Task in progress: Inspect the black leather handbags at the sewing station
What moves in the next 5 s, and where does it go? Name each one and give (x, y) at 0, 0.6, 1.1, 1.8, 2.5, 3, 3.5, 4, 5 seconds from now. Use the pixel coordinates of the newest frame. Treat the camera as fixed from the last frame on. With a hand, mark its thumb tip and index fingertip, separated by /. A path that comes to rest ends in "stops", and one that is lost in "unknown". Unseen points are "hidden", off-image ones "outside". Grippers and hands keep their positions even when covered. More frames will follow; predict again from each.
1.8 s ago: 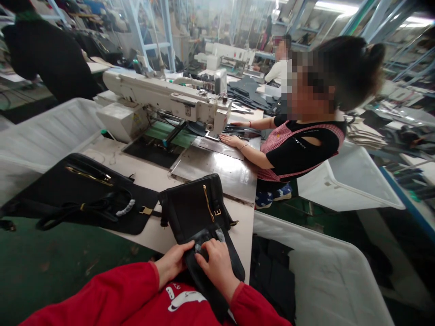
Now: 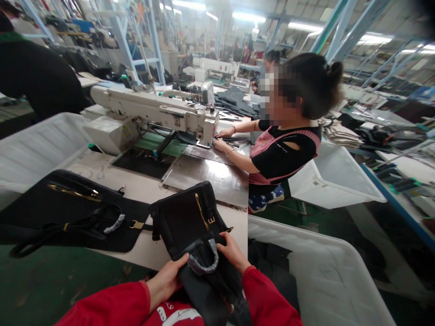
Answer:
black leather handbag with gold zipper and wrapped handle: (196, 242) (196, 242) (197, 242) (197, 241) (196, 242) (195, 241) (195, 239) (195, 234) (194, 231)
left hand: (190, 254)/(194, 258) (191, 254)/(193, 258) (191, 254)/(194, 258) (191, 255)/(193, 258) (188, 258)/(194, 257) (190, 256)/(195, 253) (190, 264)/(196, 250) (187, 252)/(193, 246) (186, 243)/(194, 248)
right hand: (218, 245)/(218, 238) (213, 248)/(217, 250) (214, 245)/(217, 242) (212, 238)/(211, 242) (211, 238)/(209, 241) (211, 237)/(210, 240) (212, 234)/(212, 237) (212, 231)/(212, 235) (211, 232)/(211, 234)

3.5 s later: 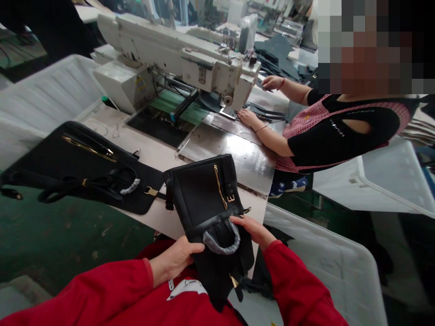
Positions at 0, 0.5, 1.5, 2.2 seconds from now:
left hand: (207, 251)/(212, 235) (204, 238)/(209, 230) (203, 226)/(209, 230) (205, 227)/(210, 232)

